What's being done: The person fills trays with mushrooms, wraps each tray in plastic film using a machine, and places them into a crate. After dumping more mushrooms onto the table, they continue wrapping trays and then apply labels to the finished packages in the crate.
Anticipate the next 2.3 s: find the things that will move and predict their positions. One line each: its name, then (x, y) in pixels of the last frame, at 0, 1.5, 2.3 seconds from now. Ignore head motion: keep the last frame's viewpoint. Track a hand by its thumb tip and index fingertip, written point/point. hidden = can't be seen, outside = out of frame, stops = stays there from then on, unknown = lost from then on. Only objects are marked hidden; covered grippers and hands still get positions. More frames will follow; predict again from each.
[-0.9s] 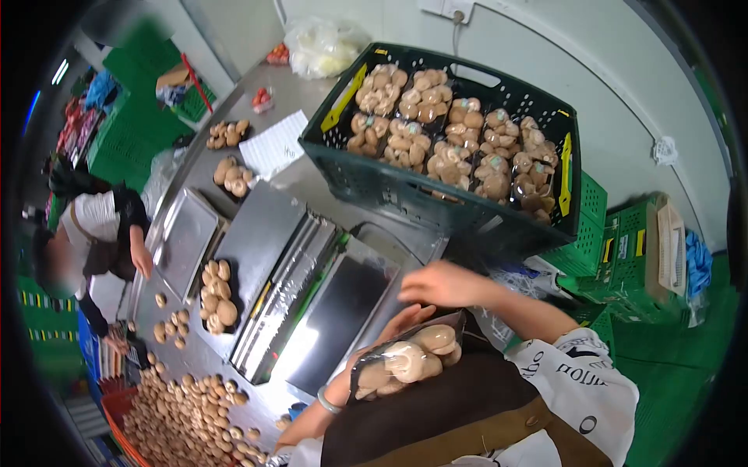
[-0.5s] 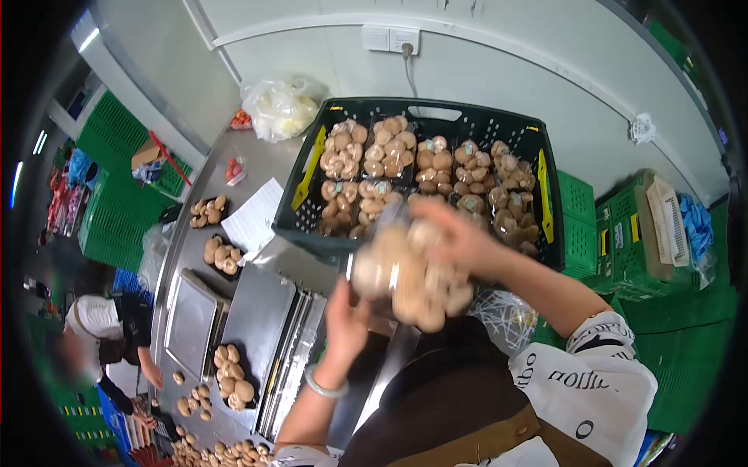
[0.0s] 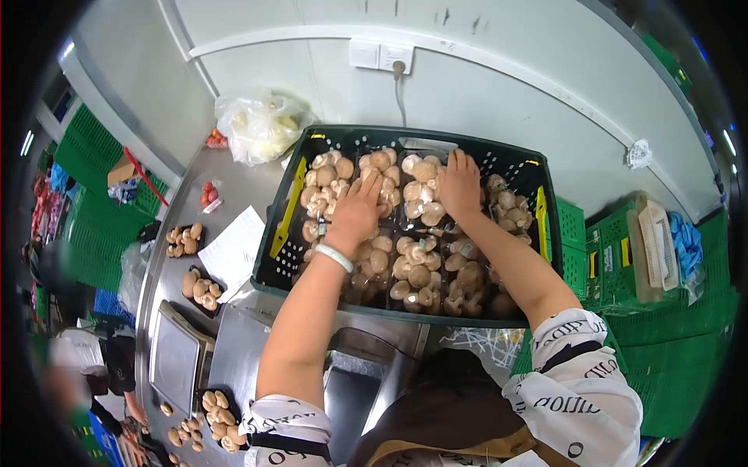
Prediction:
film-wrapped tray of mushrooms: (424, 188) (399, 224) (399, 224)
left hand: (384, 208)/(380, 178) (222, 427)/(203, 416) (227, 457)/(219, 454)
right hand: (440, 171)/(449, 158) (247, 439)/(208, 420) (243, 387)/(234, 369)

